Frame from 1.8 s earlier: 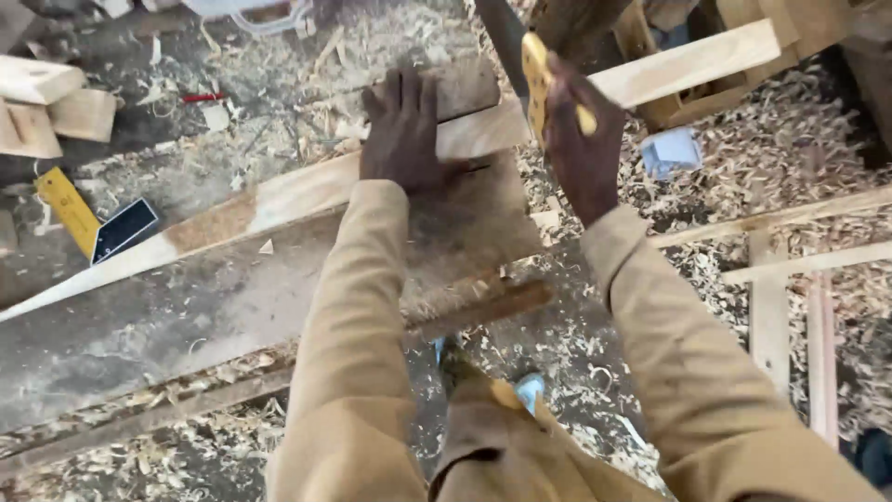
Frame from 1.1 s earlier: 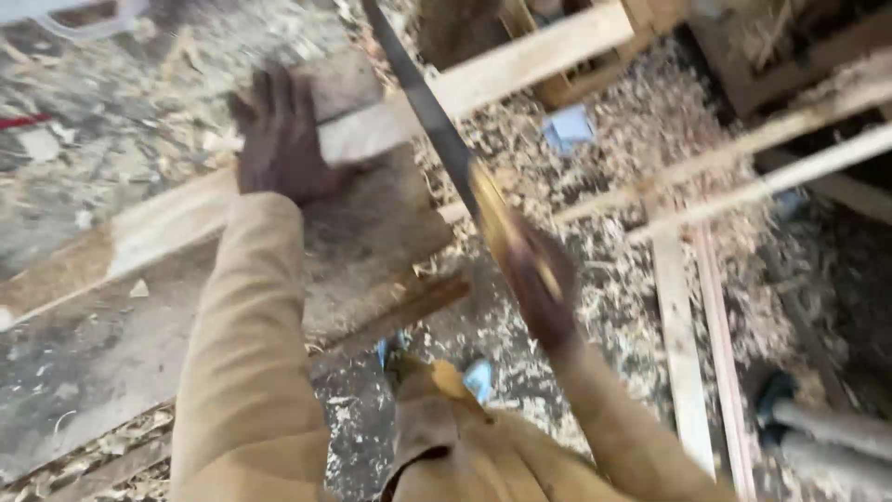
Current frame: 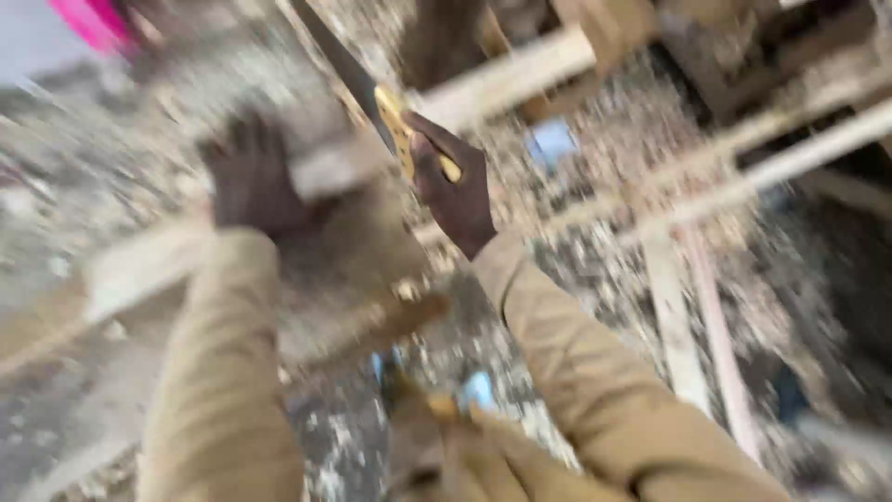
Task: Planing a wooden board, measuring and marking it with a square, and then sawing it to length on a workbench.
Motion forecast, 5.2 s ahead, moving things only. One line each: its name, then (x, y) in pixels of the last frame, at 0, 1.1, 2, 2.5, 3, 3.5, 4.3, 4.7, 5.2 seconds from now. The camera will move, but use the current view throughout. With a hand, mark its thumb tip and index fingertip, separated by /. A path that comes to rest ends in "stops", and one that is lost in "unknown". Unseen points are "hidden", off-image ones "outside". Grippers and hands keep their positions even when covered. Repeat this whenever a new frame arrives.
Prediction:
hand saw with yellow wooden handle: (362, 86) (364, 100) (463, 268) (485, 288) (457, 252) (375, 118) (466, 255) (361, 108) (445, 239)
long pale wooden board: (195, 234) (205, 257) (191, 252) (202, 249) (202, 258) (196, 232) (203, 244) (199, 251) (208, 260)
right hand: (428, 166)/(412, 153) (409, 152)/(400, 128) (551, 384)/(541, 359) (562, 405)/(551, 378) (536, 357)/(527, 325) (443, 204)/(425, 175) (554, 364)/(539, 330) (355, 66)/(380, 111) (530, 337)/(520, 307)

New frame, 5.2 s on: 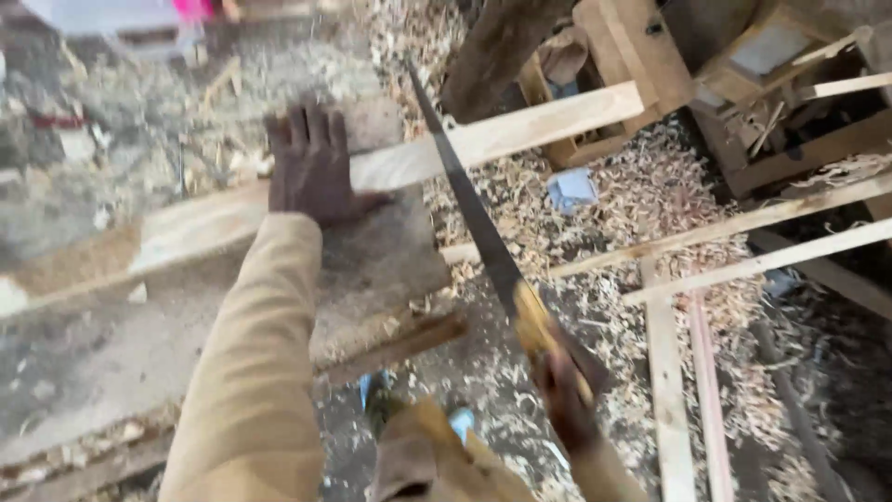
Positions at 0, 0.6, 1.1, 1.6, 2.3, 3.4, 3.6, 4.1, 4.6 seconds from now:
hand saw with yellow wooden handle: (485, 234) (473, 223) (493, 250) (490, 271) (487, 196) (458, 152) (451, 152) (478, 186) (456, 129)
long pale wooden board: (251, 209) (245, 201) (284, 209) (253, 192) (261, 228) (263, 217) (257, 217) (255, 207) (256, 205)
left hand: (393, 195)/(330, 101) (390, 189)/(331, 101) (407, 197)/(354, 106) (401, 182)/(336, 97) (348, 218)/(290, 210) (360, 225)/(308, 124) (351, 206)/(311, 111) (353, 202)/(306, 104) (351, 198)/(304, 104)
right hand: (553, 344)/(545, 314) (533, 331)/(517, 318) (492, 306)/(491, 292) (541, 383)/(538, 366) (558, 284)/(548, 254) (528, 233)/(515, 207) (529, 239)/(515, 211) (571, 270)/(556, 240) (552, 132)/(536, 118)

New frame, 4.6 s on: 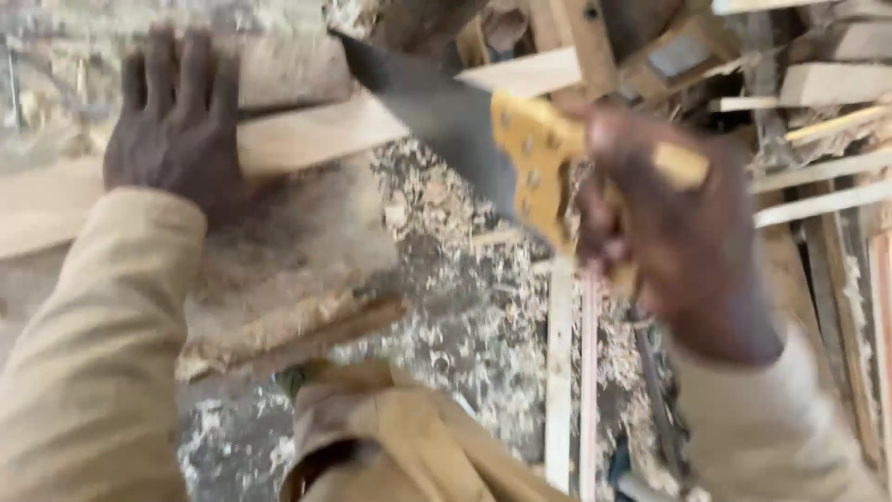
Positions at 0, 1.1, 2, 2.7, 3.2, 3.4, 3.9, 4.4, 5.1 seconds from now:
hand saw with yellow wooden handle: (471, 132) (386, 66) (450, 181) (417, 42) (430, 160) (412, 54) (436, 60) (423, 145) (425, 82)
long pale wooden board: (146, 179) (133, 164) (153, 176) (141, 145) (153, 174) (152, 176) (176, 172) (156, 168) (167, 167)
left hand: (285, 176)/(216, 41) (270, 161)/(226, 52) (288, 170)/(218, 34) (285, 166)/(220, 34) (295, 171)/(215, 30) (279, 130)/(227, 32) (300, 176)/(232, 41) (298, 169)/(220, 34) (303, 173)/(234, 40)
right hand: (600, 162)/(565, 132) (458, 128)/(448, 103) (526, 269)/(508, 248) (476, 158)/(451, 132) (506, 273)/(491, 249) (474, 141)/(450, 112) (472, 145)/(455, 122) (489, 255)/(461, 239) (475, 188)/(454, 155)

